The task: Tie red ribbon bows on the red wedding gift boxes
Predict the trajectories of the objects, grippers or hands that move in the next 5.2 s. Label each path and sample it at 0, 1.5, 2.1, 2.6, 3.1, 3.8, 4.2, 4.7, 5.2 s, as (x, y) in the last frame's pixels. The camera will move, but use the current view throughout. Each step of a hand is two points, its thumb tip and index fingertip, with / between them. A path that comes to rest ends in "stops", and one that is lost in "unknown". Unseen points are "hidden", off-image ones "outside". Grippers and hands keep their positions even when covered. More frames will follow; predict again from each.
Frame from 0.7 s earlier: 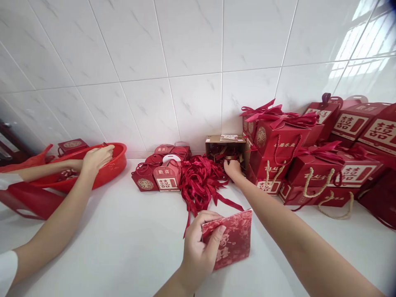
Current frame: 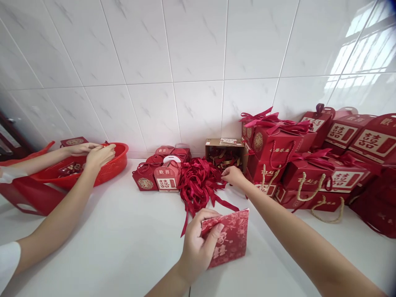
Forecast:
flat red floral gift pouch: (226, 238) (257, 236) (257, 236) (246, 224) (250, 198) (260, 203) (264, 229) (262, 239) (265, 226)
dark red strap handle: hidden (303, 187) (317, 199) (335, 177) (293, 177) (298, 182) (290, 181) (274, 199) (279, 197)
left hand: (219, 223)/(220, 222) (271, 203)/(298, 210) (266, 201)/(282, 210) (250, 209)/(247, 176) (244, 173)/(238, 160) (260, 185)/(261, 183) (251, 178)/(253, 175) (259, 192)/(266, 188) (268, 201)/(271, 197)
right hand: (219, 173)/(221, 173) (296, 211)/(282, 207) (294, 227)/(291, 223) (296, 190)/(297, 187) (263, 187)/(263, 186) (272, 185)/(282, 176) (265, 200)/(274, 194) (260, 228)/(268, 214) (265, 221)/(272, 203)

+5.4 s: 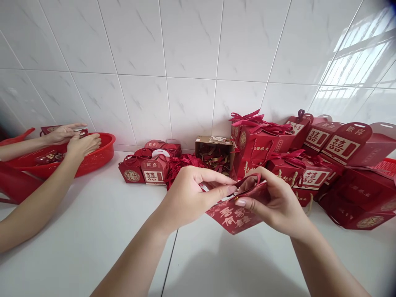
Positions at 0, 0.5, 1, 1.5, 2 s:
flat red floral gift pouch: (235, 212) (241, 202) (240, 184) (241, 190) (241, 207)
dark red strap handle: (247, 185) (254, 177) (284, 197) (277, 204) (274, 206)
left hand: (238, 188)/(240, 185) (242, 192)/(242, 183) (236, 194)/(244, 181) (236, 195)/(248, 189) (243, 201)/(267, 193)
right hand: (236, 206)/(244, 191) (239, 195)/(250, 184) (252, 199)/(273, 194) (259, 198)/(255, 196) (267, 197)/(258, 202)

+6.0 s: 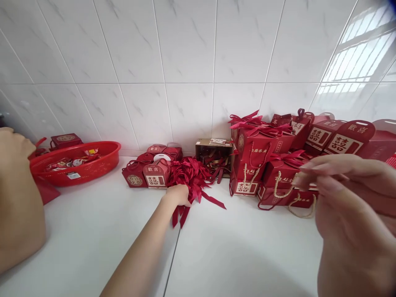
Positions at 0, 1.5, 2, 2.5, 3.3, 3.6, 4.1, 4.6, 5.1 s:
red gift box with rope handles: (157, 173) (157, 173) (155, 175) (179, 158) (231, 235) stops
red satin ribbon: hidden hidden hidden (326, 242) (278, 239) (277, 241) stops
left hand: (191, 200)/(187, 199) (199, 187)/(197, 184) (167, 175)/(145, 171) (183, 165)/(157, 150) (216, 248)/(208, 198) (217, 249)/(209, 199) (218, 248)/(211, 199) (218, 247)/(214, 202) (218, 247)/(213, 202)

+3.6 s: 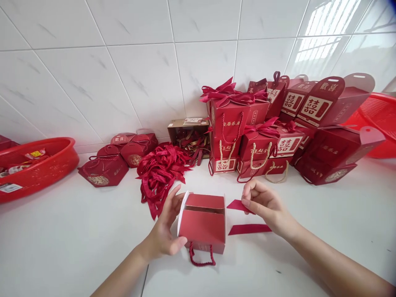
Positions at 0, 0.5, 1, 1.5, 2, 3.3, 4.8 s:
red gift box with rope handles: (203, 223) (203, 221) (204, 222) (203, 222) (204, 222) (208, 238) (199, 247)
red satin ribbon: (247, 218) (248, 218) (248, 217) (246, 220) (246, 219) (250, 240) (209, 230)
left hand: (187, 239)/(179, 187) (188, 237)/(181, 187) (189, 237)/(184, 190) (189, 237)/(183, 190) (189, 237)/(183, 190) (212, 208)/(218, 214) (181, 210)/(174, 197)
right hand: (243, 198)/(246, 199) (244, 200)/(247, 201) (244, 200)/(245, 200) (246, 205)/(249, 207) (244, 205)/(247, 206) (234, 213)/(240, 213) (194, 194)/(198, 208)

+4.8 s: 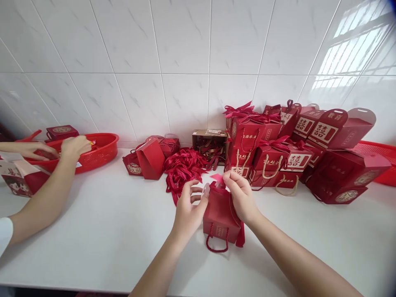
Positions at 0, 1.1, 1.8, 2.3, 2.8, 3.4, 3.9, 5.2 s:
red satin ribbon: (232, 202) (226, 205) (198, 200) (224, 196) (224, 197) (223, 207) (224, 200) (225, 200)
left hand: (209, 191)/(202, 183) (205, 196)/(200, 189) (161, 201)/(156, 207) (209, 195)/(206, 195) (212, 196)/(204, 199) (207, 197)/(191, 209) (194, 214)/(190, 223) (198, 147)/(195, 162)
right hand: (224, 176)/(224, 188) (210, 190)/(215, 203) (243, 195)/(239, 185) (239, 204)/(243, 213) (234, 202)/(240, 211) (240, 197)/(254, 213) (250, 210)/(253, 218) (264, 151)/(260, 156)

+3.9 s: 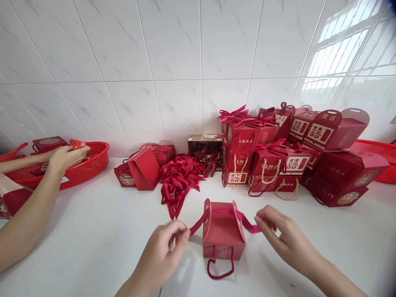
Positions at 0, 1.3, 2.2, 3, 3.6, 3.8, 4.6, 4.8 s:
red satin ribbon: (223, 211) (223, 217) (227, 217) (225, 191) (220, 186) (222, 200) (221, 216) (219, 215)
left hand: (191, 230)/(187, 240) (191, 158)/(188, 175) (205, 153)/(206, 150) (222, 185)/(223, 167) (215, 181)/(217, 167) (185, 189)/(187, 170) (205, 214)/(209, 210) (210, 217)/(216, 210)
right hand: (252, 221)/(256, 229) (262, 160)/(258, 165) (257, 147)/(253, 164) (240, 184)/(226, 190) (241, 190)/(224, 187) (264, 189)/(261, 197) (241, 227)/(234, 199) (227, 234)/(214, 207)

